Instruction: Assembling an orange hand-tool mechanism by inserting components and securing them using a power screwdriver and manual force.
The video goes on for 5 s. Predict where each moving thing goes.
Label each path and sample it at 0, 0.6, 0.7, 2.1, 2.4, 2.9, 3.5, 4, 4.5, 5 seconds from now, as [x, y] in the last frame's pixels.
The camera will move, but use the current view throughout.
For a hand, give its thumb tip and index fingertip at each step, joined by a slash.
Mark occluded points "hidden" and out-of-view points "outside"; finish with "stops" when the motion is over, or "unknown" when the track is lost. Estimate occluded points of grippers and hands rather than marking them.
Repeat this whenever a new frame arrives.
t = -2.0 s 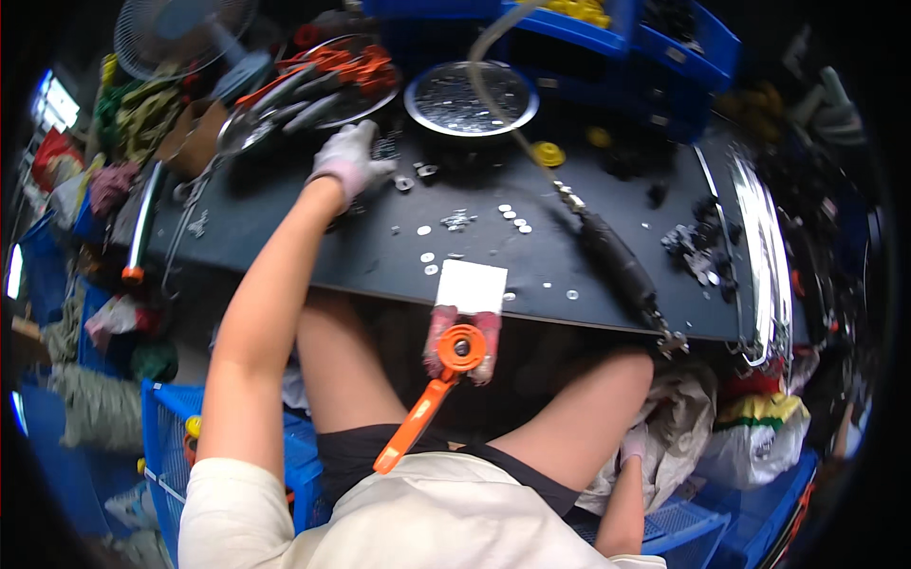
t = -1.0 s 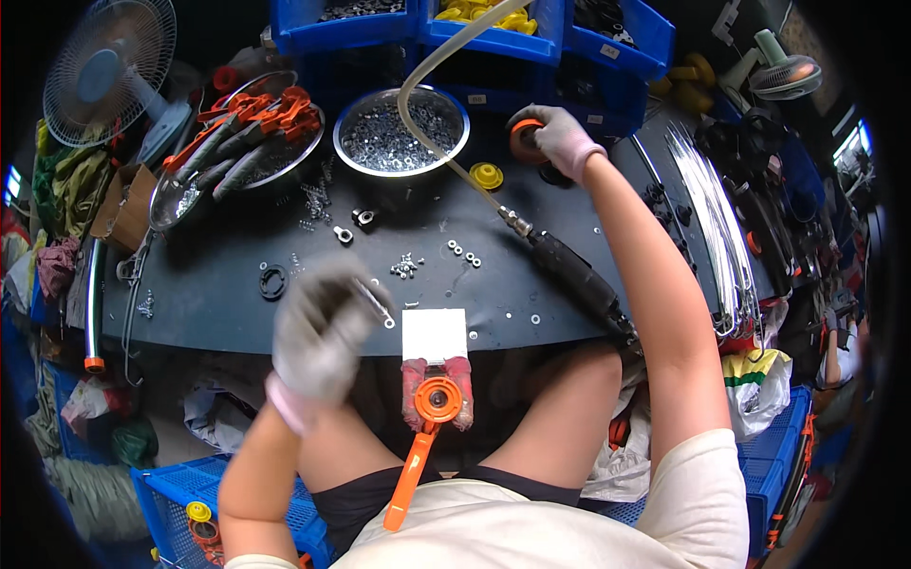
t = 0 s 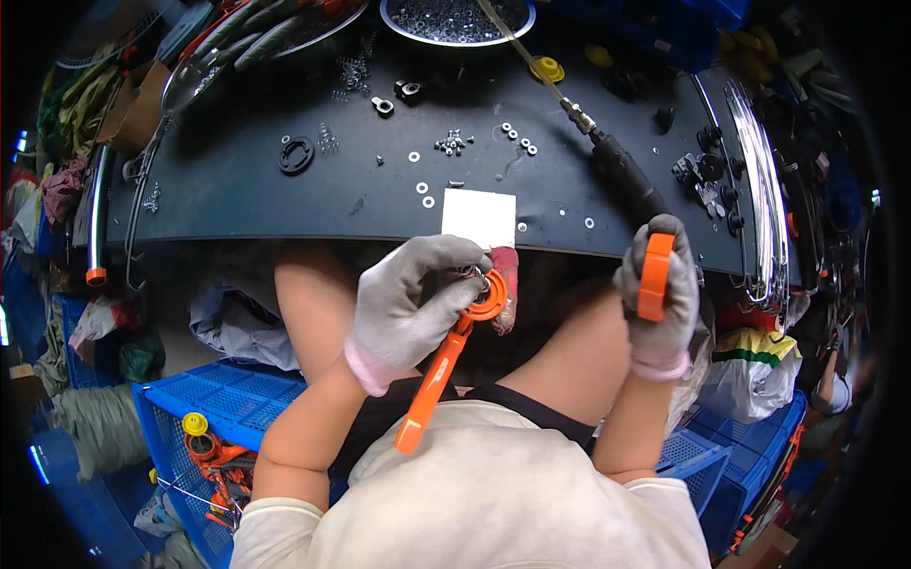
orange caulking gun body: [458, 334] [458, 334] [458, 334] [453, 334] [448, 339] [377, 330] [140, 372] [150, 345] [207, 393] [508, 368]
orange threaded ring cap: [655, 276] [504, 365] [507, 361] [580, 198] stops
steel plunger rod: hidden hidden hidden [453, 277] [468, 302] [470, 332] [373, 316] [331, 340] [332, 333] hidden
left hand: [472, 285]/[470, 252] [434, 324]/[428, 313] [437, 322]/[431, 309] [424, 379]/[445, 309] [395, 377]/[438, 311] [252, 319]/[258, 303] [259, 387]/[102, 366] [254, 378]/[165, 356] [305, 419]/[232, 416] [473, 439]/[562, 371]
right hand: [676, 258]/[659, 220] [470, 348]/[472, 330] [484, 347]/[486, 322] [444, 294]/[453, 291] [460, 321]/[455, 318] [468, 351]/[459, 326] [407, 376]/[375, 324] [371, 378]/[329, 328] [363, 390]/[340, 372] [496, 273]/[466, 262]

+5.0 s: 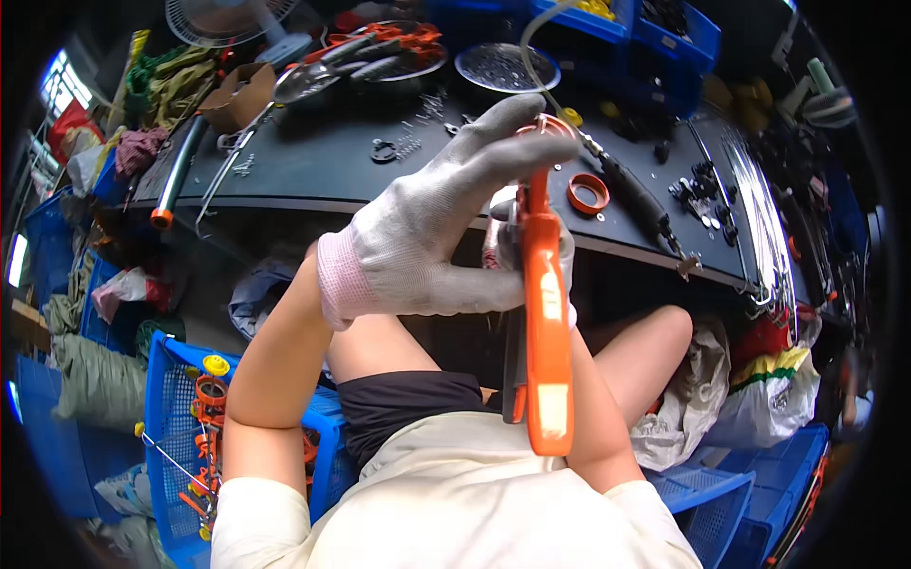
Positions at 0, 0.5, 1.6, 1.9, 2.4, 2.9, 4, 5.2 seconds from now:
orange caulking gun body: [539, 256] [522, 286] [516, 300] [513, 291] [513, 301] [516, 293] [514, 296] [508, 281]
left hand: [515, 291]/[561, 145] [518, 319]/[534, 247] [521, 335]/[534, 277] [518, 330]/[532, 276] [520, 328]/[536, 277] [518, 327]/[531, 278] [518, 333]/[530, 283] [410, 151]/[399, 145]
right hand: [530, 212]/[509, 207] [628, 157]/[619, 146] [583, 65]/[580, 56] [577, 72]/[572, 57] [596, 72]/[585, 63] [566, 57]/[574, 45] [553, 61]/[556, 53] [613, 206]/[612, 208]

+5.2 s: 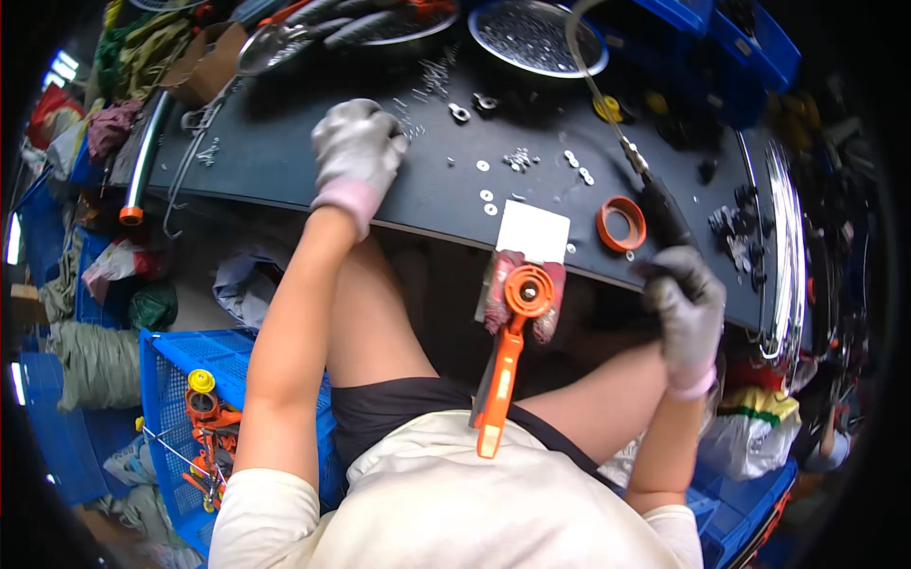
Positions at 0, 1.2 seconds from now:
black plastic ring: [652, 270] [527, 297]
left hand: [406, 143]/[393, 132] [530, 332]/[538, 261]
right hand: [655, 273]/[650, 263] [571, 325]/[563, 302]

